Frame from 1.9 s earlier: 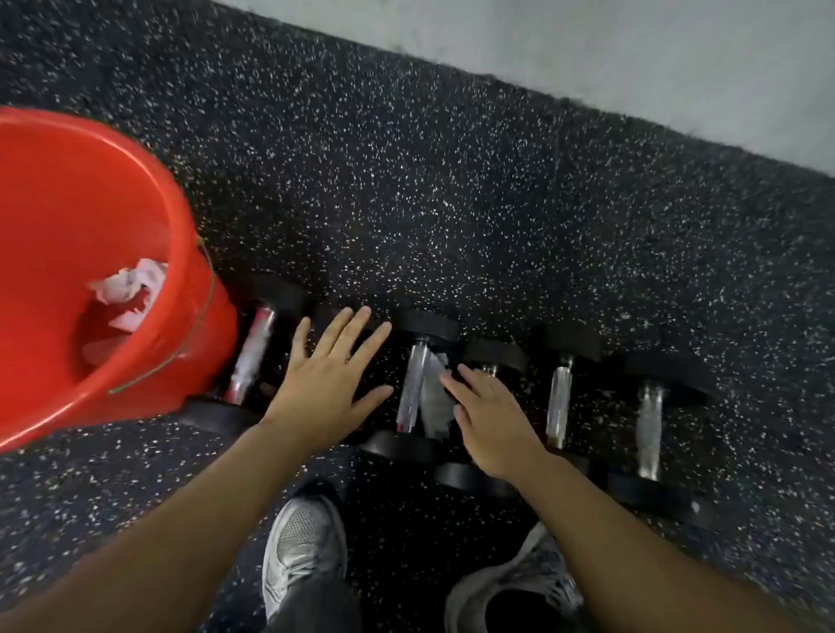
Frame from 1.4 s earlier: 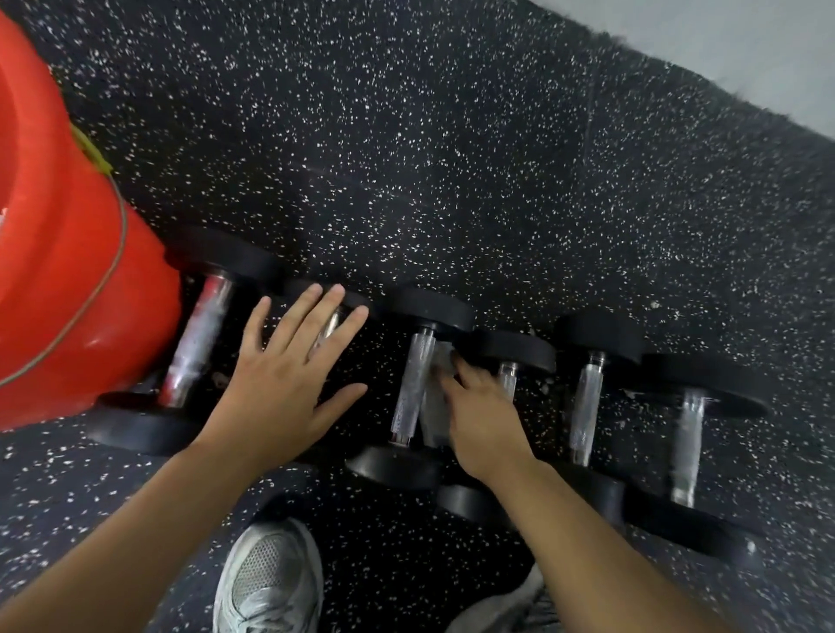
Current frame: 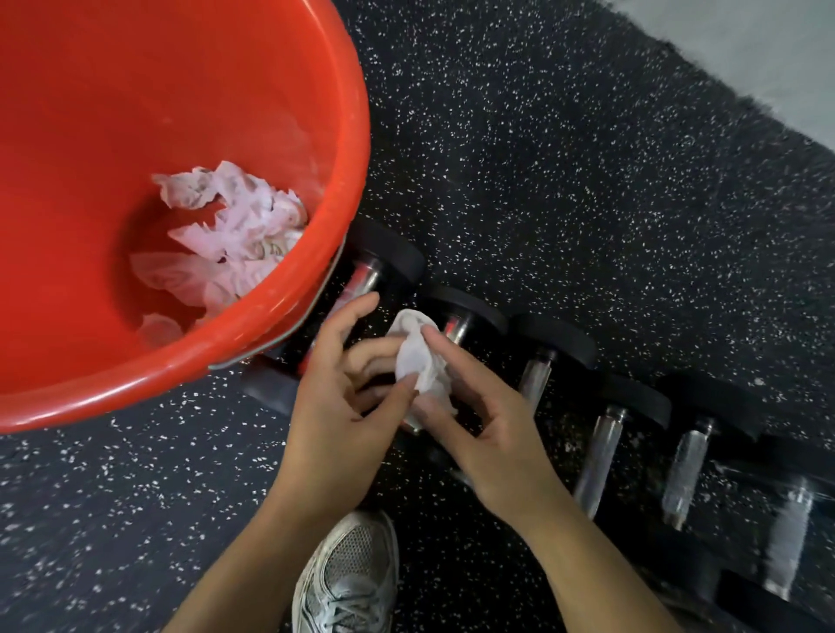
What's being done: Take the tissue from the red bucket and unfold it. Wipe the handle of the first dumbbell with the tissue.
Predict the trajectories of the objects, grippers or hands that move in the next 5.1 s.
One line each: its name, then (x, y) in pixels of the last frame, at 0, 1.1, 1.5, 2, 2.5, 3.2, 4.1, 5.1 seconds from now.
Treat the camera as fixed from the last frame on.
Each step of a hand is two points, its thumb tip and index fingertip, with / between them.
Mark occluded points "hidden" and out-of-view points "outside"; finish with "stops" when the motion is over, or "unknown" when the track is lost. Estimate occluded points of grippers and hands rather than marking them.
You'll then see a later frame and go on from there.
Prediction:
white tissue: (419, 358) (379, 363) (362, 294) (351, 339) (333, 339) (352, 309) (340, 324) (322, 355)
left hand: (410, 379)/(377, 301) (370, 397)/(345, 328) (321, 404)/(271, 343) (316, 404)/(266, 346) (315, 403)/(268, 346) (314, 402)/(281, 347) (318, 402)/(288, 345) (317, 404)/(290, 345)
right hand: (418, 399)/(419, 334) (380, 371)/(362, 352) (373, 306)/(355, 264) (365, 342)/(323, 311) (343, 338)/(316, 314) (350, 306)/(340, 286) (342, 315)/(325, 298) (317, 372)/(299, 363)

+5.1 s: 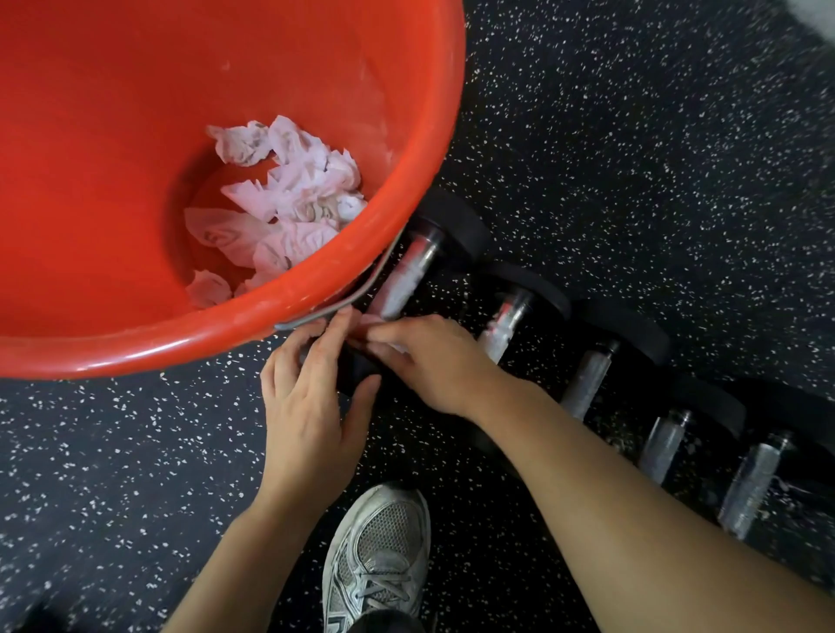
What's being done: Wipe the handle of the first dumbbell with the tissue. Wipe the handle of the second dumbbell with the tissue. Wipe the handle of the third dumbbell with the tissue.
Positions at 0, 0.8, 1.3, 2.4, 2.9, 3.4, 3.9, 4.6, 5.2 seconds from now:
white tissue: (372, 326) (477, 346) (501, 309) (456, 385) (458, 381) (460, 375) (594, 366) (581, 419) (572, 404)
left hand: (367, 376)/(342, 313) (478, 423)/(424, 327) (480, 425)/(422, 329) (477, 424)/(426, 332) (459, 412)/(423, 335) (464, 415)/(424, 335) (547, 448)/(503, 349) (567, 479)/(523, 372) (568, 478)/(514, 372)
right hand: (366, 343)/(347, 332) (482, 369)/(461, 335) (509, 327)/(493, 291) (463, 399)/(434, 368) (456, 405)/(423, 378) (459, 395)/(431, 368) (613, 376)/(590, 341) (570, 444)/(534, 408) (582, 420)/(560, 382)

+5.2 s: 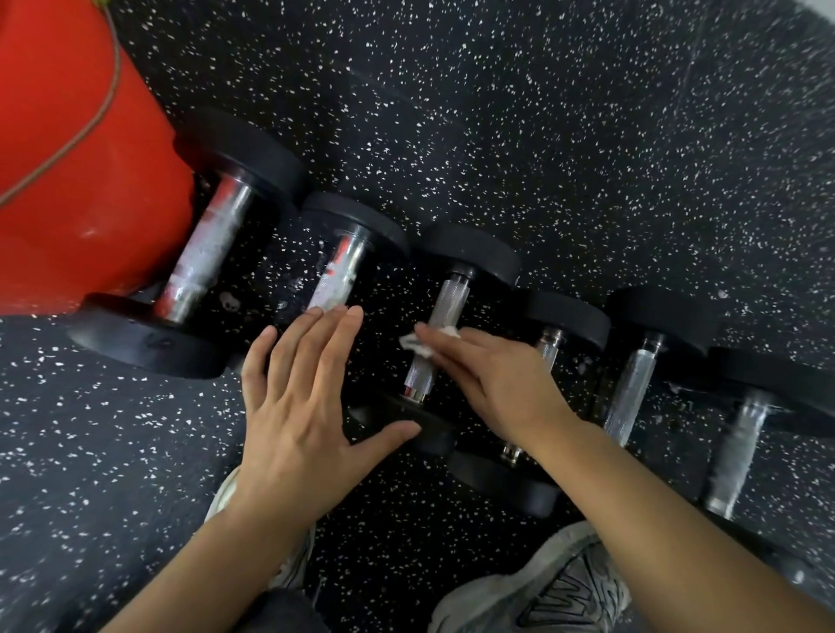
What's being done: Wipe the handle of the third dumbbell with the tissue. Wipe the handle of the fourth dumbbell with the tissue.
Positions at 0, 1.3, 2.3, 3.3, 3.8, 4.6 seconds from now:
white tissue: (428, 341) (427, 358) (435, 344) (495, 332) outside outside
left hand: (414, 417)/(344, 314) (416, 418)/(346, 313) (418, 418)/(352, 314) (406, 416)/(343, 314) (732, 610)/(736, 261) outside
right hand: (437, 355)/(417, 320) (427, 383)/(402, 362) (452, 367)/(422, 335) (493, 347)/(485, 310) outside outside

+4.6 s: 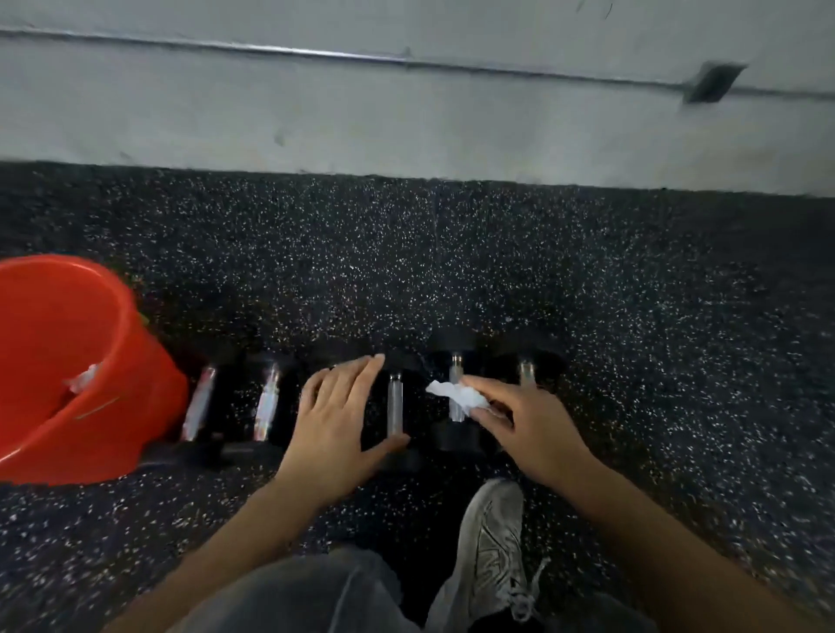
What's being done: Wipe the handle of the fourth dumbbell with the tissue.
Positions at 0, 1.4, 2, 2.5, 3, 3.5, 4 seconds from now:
white tissue: (458, 394) (384, 435) (381, 428) (389, 435) (393, 430) (389, 412) (393, 410)
left hand: (408, 432)/(376, 356) (394, 451)/(352, 400) stops
right hand: (474, 410)/(463, 375) (402, 437)/(378, 429) (400, 430)/(378, 420) (395, 444)/(376, 441) (396, 442)/(378, 441) (388, 423)/(376, 421) (394, 410)/(393, 401)

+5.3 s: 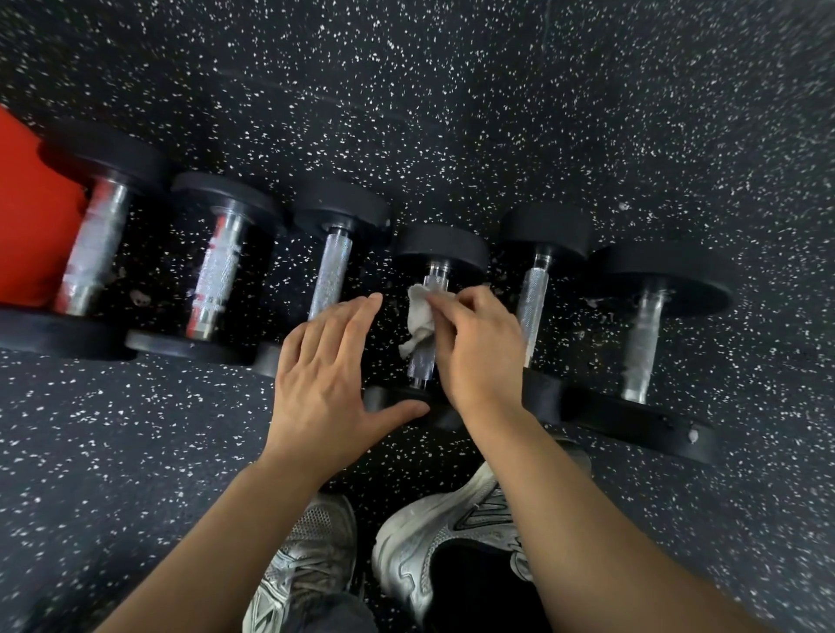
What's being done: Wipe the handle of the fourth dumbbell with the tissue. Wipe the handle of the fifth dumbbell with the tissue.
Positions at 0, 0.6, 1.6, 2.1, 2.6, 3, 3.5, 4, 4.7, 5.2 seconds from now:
white tissue: (420, 317) (429, 295) (554, 276) (520, 352) (536, 297) (550, 282) (529, 286) (525, 324) (546, 282) (602, 306)
left hand: (428, 399)/(369, 298) (428, 398)/(368, 298) (530, 390)/(489, 283) (535, 401)/(486, 289) (562, 404)/(500, 294) (557, 399)/(491, 288) (529, 394)/(459, 287) (537, 396)/(474, 292) (539, 397)/(476, 293) (565, 397)/(505, 290)
right hand: (436, 306)/(430, 289) (425, 312)/(424, 288) (565, 274)/(553, 258) (532, 365)/(516, 352) (536, 309)/(522, 293) (557, 287)/(550, 265) (540, 291)/(528, 269) (533, 324)/(516, 310) (549, 299)/(537, 280) (620, 326)/(600, 303)

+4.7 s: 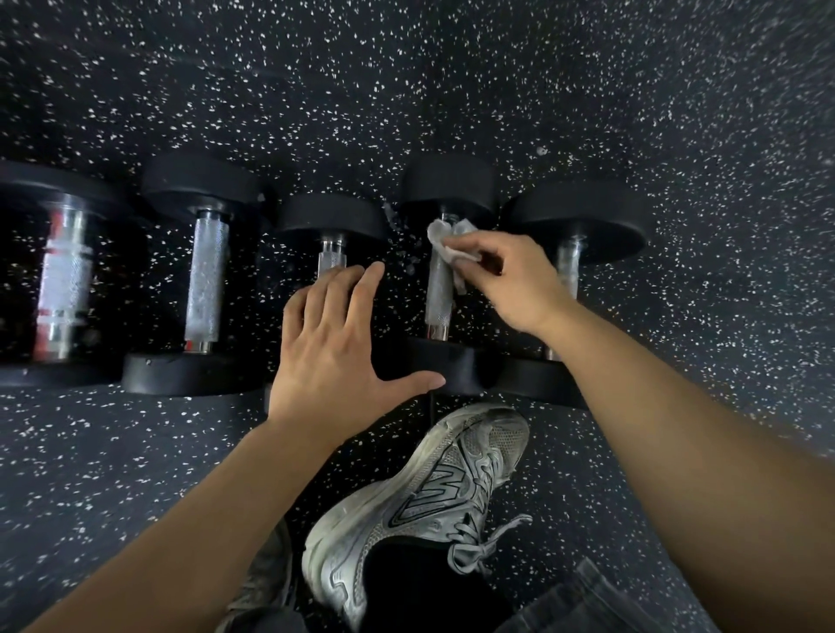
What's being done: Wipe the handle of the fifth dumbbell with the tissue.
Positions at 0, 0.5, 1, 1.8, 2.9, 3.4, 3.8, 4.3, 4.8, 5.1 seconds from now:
white tissue: (451, 243) (507, 261) (571, 262) (592, 332) (658, 302) (634, 266) (580, 335) (549, 331) (546, 327) (585, 255)
large black dumbbell with chrome handle: (562, 294) (562, 294) (562, 294) (613, 304) (665, 316) (633, 313) (596, 305) (565, 298) (566, 296) (592, 304)
left hand: (444, 369)/(370, 265) (469, 366)/(399, 257) (559, 398)/(504, 268) (617, 397)/(565, 279) (642, 399)/(594, 287) (648, 381)/(591, 281) (632, 374)/(568, 272) (570, 367)/(504, 261) (571, 369)/(511, 268) (566, 371)/(542, 253)
right hand: (456, 261)/(443, 242) (526, 280)/(505, 259) (581, 279)/(564, 254) (614, 354)/(588, 344) (674, 324)/(655, 305) (644, 283)/(630, 259) (603, 347)/(578, 338) (574, 351)/(548, 341) (567, 347)/(545, 338) (595, 280)/(568, 258)

